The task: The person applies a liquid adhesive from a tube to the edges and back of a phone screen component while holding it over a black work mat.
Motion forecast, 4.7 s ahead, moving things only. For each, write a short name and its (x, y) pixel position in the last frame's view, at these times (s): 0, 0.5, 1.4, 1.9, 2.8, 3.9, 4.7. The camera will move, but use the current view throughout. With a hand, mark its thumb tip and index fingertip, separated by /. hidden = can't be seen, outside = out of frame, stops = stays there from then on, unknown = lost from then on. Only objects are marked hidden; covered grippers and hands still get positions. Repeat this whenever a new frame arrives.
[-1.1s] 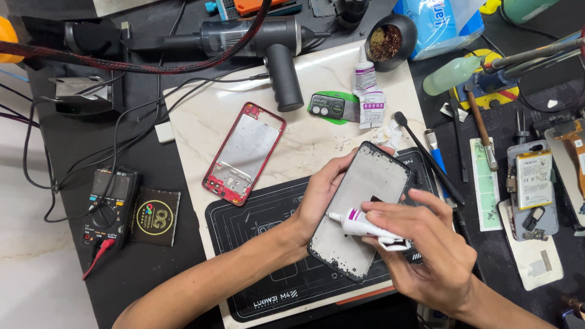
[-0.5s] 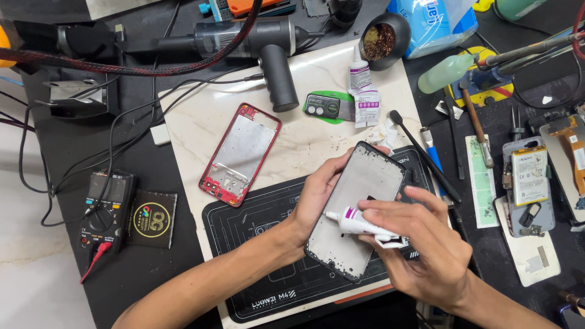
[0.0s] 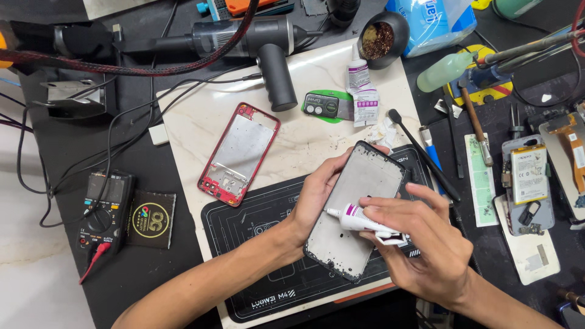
white and purple adhesive tube: (365, 222) (366, 220) (368, 218) (368, 218) (371, 217) (374, 217) (376, 215)
right hand: (367, 231)/(373, 210) (368, 230)/(374, 210) (368, 227)/(374, 208) (370, 227)/(377, 209) (371, 227)/(382, 207) (373, 228)/(385, 206) (375, 227)/(387, 205)

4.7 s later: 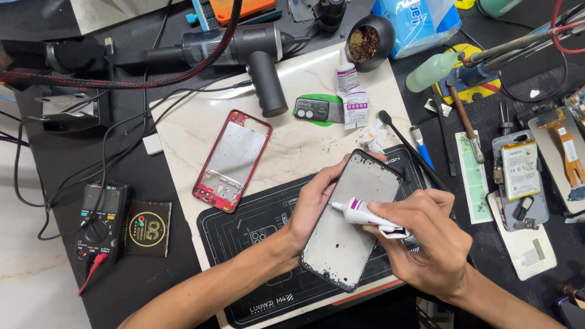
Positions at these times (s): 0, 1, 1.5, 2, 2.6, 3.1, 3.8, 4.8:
white and purple adhesive tube: (368, 216) (383, 195) (379, 198) (376, 201) (376, 200) (375, 203) (373, 210) (372, 214)
right hand: (368, 227)/(378, 205) (379, 205)/(395, 188) (376, 208)/(388, 191) (375, 212)/(388, 192) (374, 211)/(387, 194) (375, 214)/(387, 197) (373, 220)/(384, 200) (373, 225)/(382, 204)

